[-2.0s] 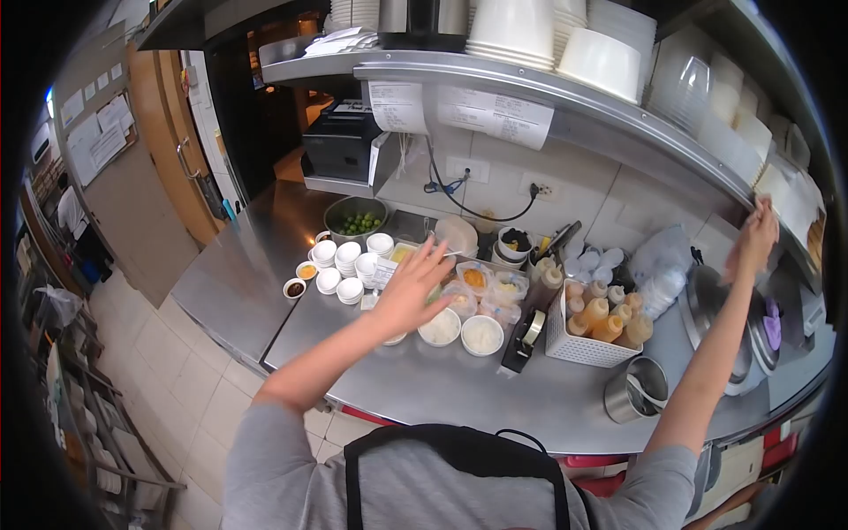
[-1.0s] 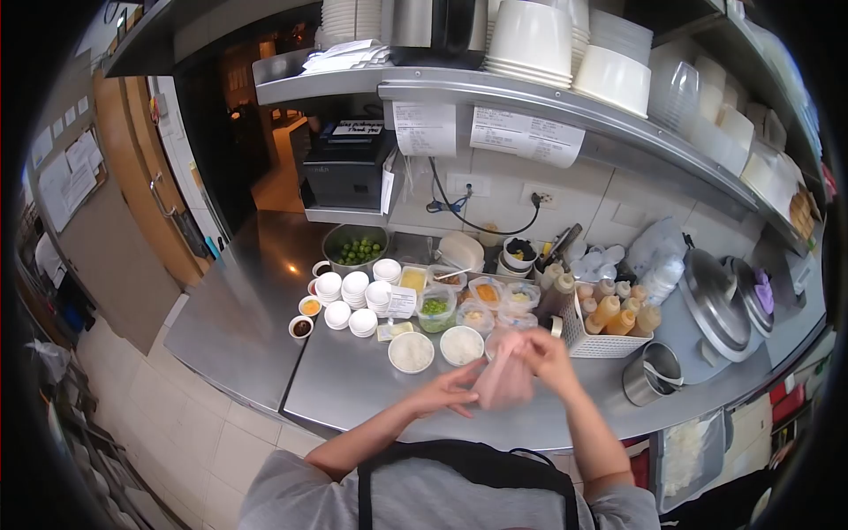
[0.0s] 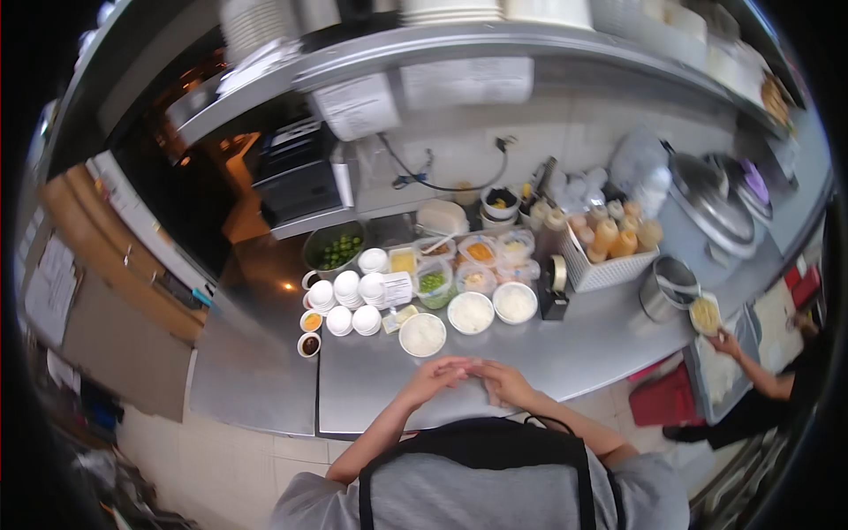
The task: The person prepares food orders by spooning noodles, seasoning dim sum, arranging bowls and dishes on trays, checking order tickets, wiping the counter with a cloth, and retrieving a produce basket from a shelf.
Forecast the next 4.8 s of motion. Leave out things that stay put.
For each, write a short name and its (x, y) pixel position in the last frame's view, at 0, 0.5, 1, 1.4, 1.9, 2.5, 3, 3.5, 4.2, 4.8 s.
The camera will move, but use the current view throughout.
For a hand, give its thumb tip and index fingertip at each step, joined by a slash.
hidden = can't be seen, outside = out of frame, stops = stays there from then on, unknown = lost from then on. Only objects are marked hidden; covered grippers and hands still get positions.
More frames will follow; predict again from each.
pink cloth: (488, 380) (580, 339) (655, 361) (692, 342) (669, 388) (618, 317) stops
square white bowl of noodles: (705, 315) (705, 315) (705, 315) (699, 307) (674, 343) (577, 342) (557, 352) (561, 351) (555, 352) (558, 358)
left hand: (463, 370)/(469, 360) (521, 364)/(525, 359) (593, 347)/(592, 345) (605, 337)/(602, 336) (594, 351)/(592, 350) (539, 364)/(534, 351) (510, 358)/(508, 346) (516, 363)/(516, 357) (515, 346)/(516, 338) (520, 346)/(519, 338)
right hand: (484, 384)/(472, 366) (590, 336)/(594, 317) (673, 355)/(672, 346) (709, 325)/(710, 323) (684, 364)/(682, 360) (647, 299)/(648, 295) (686, 270)/(685, 270) (707, 287)/(704, 285) (591, 352)/(575, 343) (590, 355)/(574, 352)

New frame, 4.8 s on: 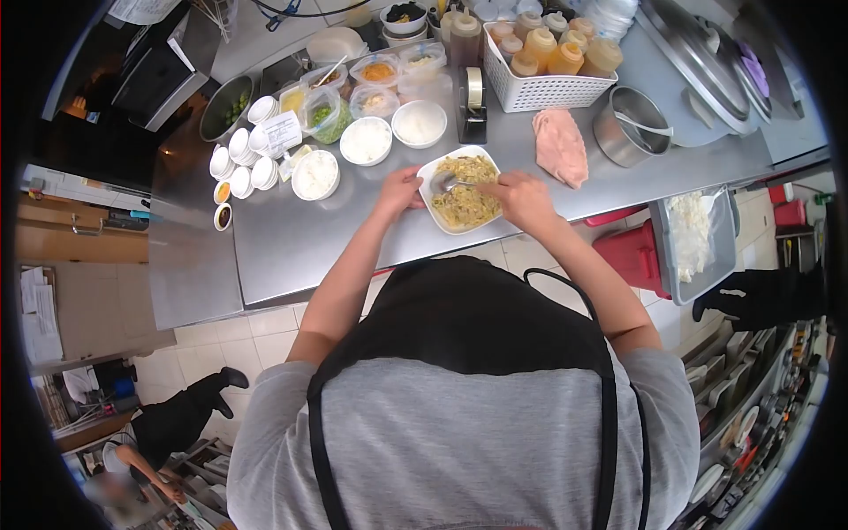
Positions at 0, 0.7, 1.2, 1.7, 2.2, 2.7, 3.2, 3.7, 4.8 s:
pink cloth: (560, 146) (560, 146) (560, 146) (560, 146) (560, 146) (556, 140) (547, 180) (535, 225) (347, 232)
square white bowl of noodles: (464, 191) (465, 189) (465, 189) (466, 189) (467, 190) (467, 194) (533, 194) (535, 173) (536, 155)
metal spoon: (461, 183) (490, 179) (491, 215) (509, 189) (647, 122) hidden hidden hidden hidden
left hand: (422, 175)/(424, 165) (421, 177)/(425, 167) (422, 178)/(425, 168) (422, 179)/(425, 170) (425, 196)/(426, 183) (424, 202)/(435, 185) (479, 202)/(493, 183) (499, 186)/(504, 175) (228, 280)/(236, 274)
right hand: (507, 189)/(484, 183) (535, 213)/(517, 195) (535, 237)/(518, 224) (551, 225)/(539, 208) (663, 136)/(658, 129) (553, 167)/(555, 144) (547, 172)/(524, 157) (574, 200)/(561, 197) (333, 258)/(318, 231)

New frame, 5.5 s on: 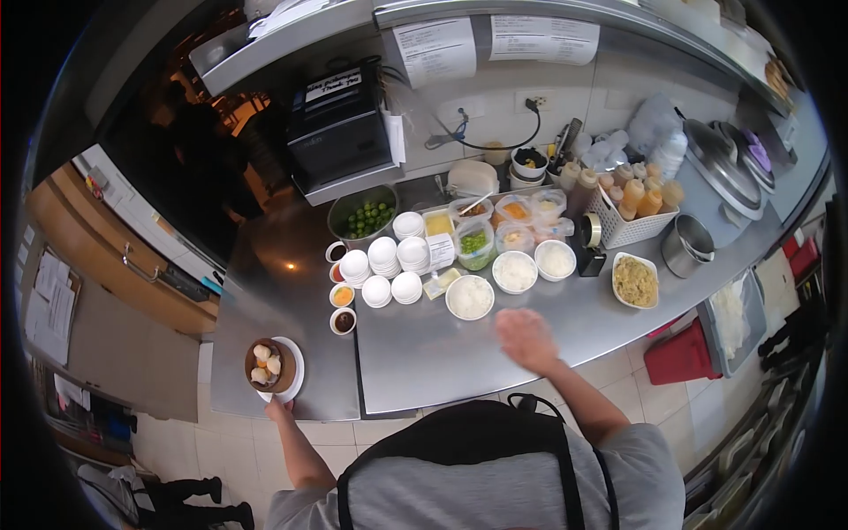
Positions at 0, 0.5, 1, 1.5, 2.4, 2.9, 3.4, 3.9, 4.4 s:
pink cloth: (522, 334) (573, 327) stops
bamboo dumpling steamer on white plate: (272, 367) (278, 371) (363, 367) (406, 369) (416, 338) stops
squeeze bottle of brown sauce: (582, 193) (582, 193) (588, 187) (596, 181) (476, 314) (490, 282) (526, 292) (588, 178) (581, 193)
left hand: (273, 388)/(273, 391) (284, 394)/(281, 389) (350, 400)/(339, 392) (392, 404)/(378, 389) (388, 453)/(391, 456) (394, 459)/(393, 460) (402, 445)/(402, 447) (395, 436)/(395, 435) (378, 376)/(376, 376)
right hand: (509, 340)/(504, 317) (583, 281)/(593, 262) (570, 186)/(598, 171) (577, 165)/(604, 151) (460, 338)/(439, 309) (461, 307)/(444, 289) (514, 291)/(509, 259) (577, 167)/(597, 143) (571, 228)/(565, 219)

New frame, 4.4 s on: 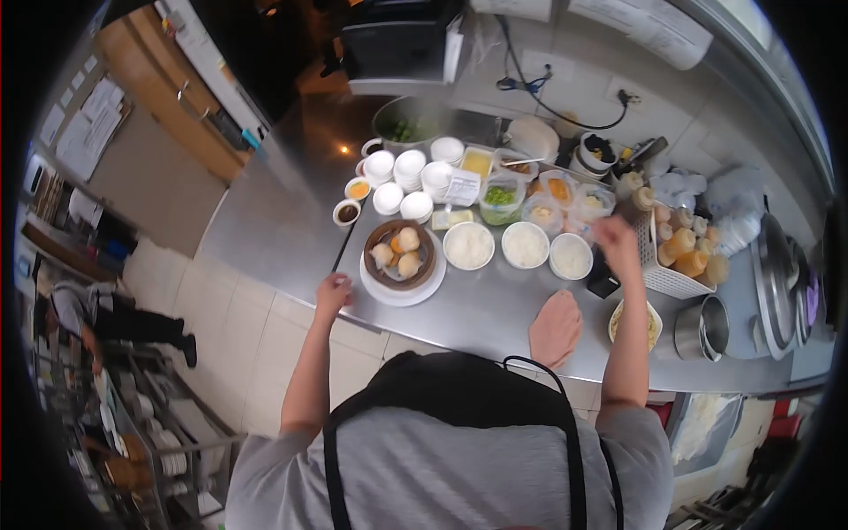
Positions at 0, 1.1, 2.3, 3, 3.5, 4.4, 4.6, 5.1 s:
pink cloth: (555, 329) (485, 302) (584, 329) stops
bamboo dumpling steamer on white plate: (400, 258) (378, 266) (387, 260) (399, 273) (389, 274) (261, 228) (260, 217) (238, 208)
small wooden clip: hidden hidden hidden (623, 399) (432, 292) (417, 261) (417, 261) (309, 247)
left hand: (348, 276)/(348, 276) (347, 268)/(348, 269) (343, 283)/(344, 285) (365, 273)/(367, 272) (354, 272)/(359, 269) (259, 249)/(259, 249) (261, 239)/(261, 240) (259, 238)/(258, 239)
right hand: (598, 234)/(597, 221) (478, 310)/(478, 295) (612, 376)/(608, 368) (621, 396)/(617, 396) (442, 288)/(449, 300) (431, 295)/(434, 291) (424, 281)/(423, 269) (320, 241)/(328, 235)

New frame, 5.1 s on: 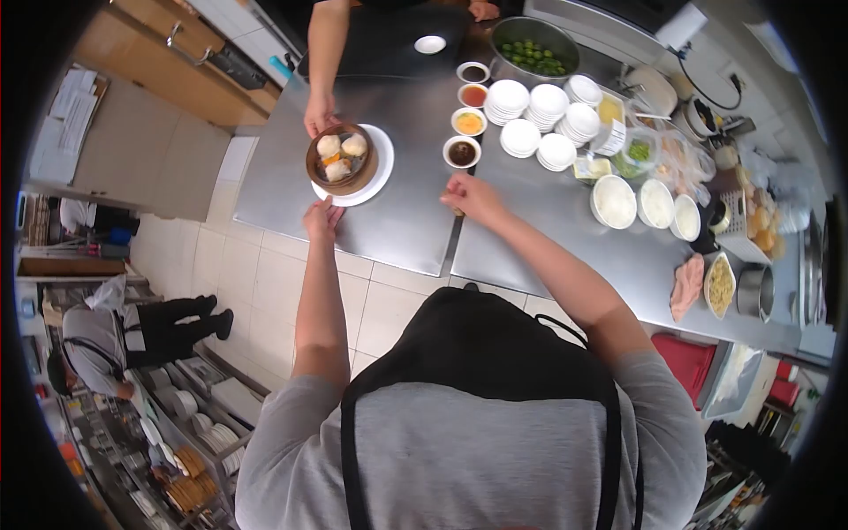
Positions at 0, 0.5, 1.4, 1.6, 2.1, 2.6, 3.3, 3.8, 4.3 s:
pink cloth: (688, 285) (688, 285) (688, 285) (688, 285) (691, 277) (692, 278) (693, 280) (664, 281) (619, 264)
bamboo dumpling steamer on white plate: (346, 162) (448, 25) stops
small wooden clip: (457, 209) (391, 152) (425, 183) stops
left hand: (330, 193)/(326, 195) (328, 193)/(329, 194) (387, 170)/(392, 175) (570, 139)/(564, 137) unknown
right hand: (446, 194)/(453, 185) (395, 143)/(401, 147) (616, 244)/(612, 237) (682, 277)/(684, 270) (685, 283)/(699, 270) (689, 283)/(700, 270) (688, 287)/(701, 275) (661, 285)/(678, 265) (621, 277)/(623, 251)

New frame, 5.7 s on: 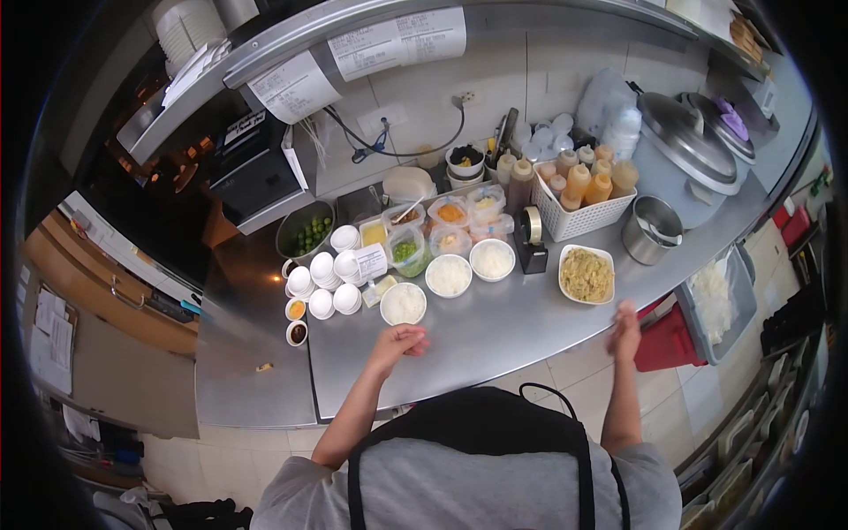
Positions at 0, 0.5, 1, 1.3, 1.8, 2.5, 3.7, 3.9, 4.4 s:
pink cloth: (617, 338) (600, 315) (596, 342) (529, 356) (534, 308) (594, 254) (364, 372) (325, 384) (358, 368)
square white bowl of noodles: (586, 274) (586, 274) (567, 302) (487, 339) (467, 312) stops
small wooden clip: (265, 367) (265, 367) (265, 367) (265, 367) (265, 367) (265, 367) (251, 365) (258, 363) (296, 364)
left hand: (421, 333)/(424, 330) (417, 331)/(420, 326) (392, 341)/(389, 336) (392, 323)/(390, 316) (401, 318)/(400, 311) (391, 338)/(396, 337) (259, 367)/(257, 364) (273, 365)/(270, 360) (311, 364)/(311, 358)
right hand: (627, 311)/(623, 305) (610, 288)/(610, 284) (601, 315)/(597, 305) (526, 338)/(519, 330) (541, 291)/(542, 286) (576, 246)/(591, 234) (367, 380)/(351, 373) (327, 378)/(318, 370) (347, 386)/(340, 366)

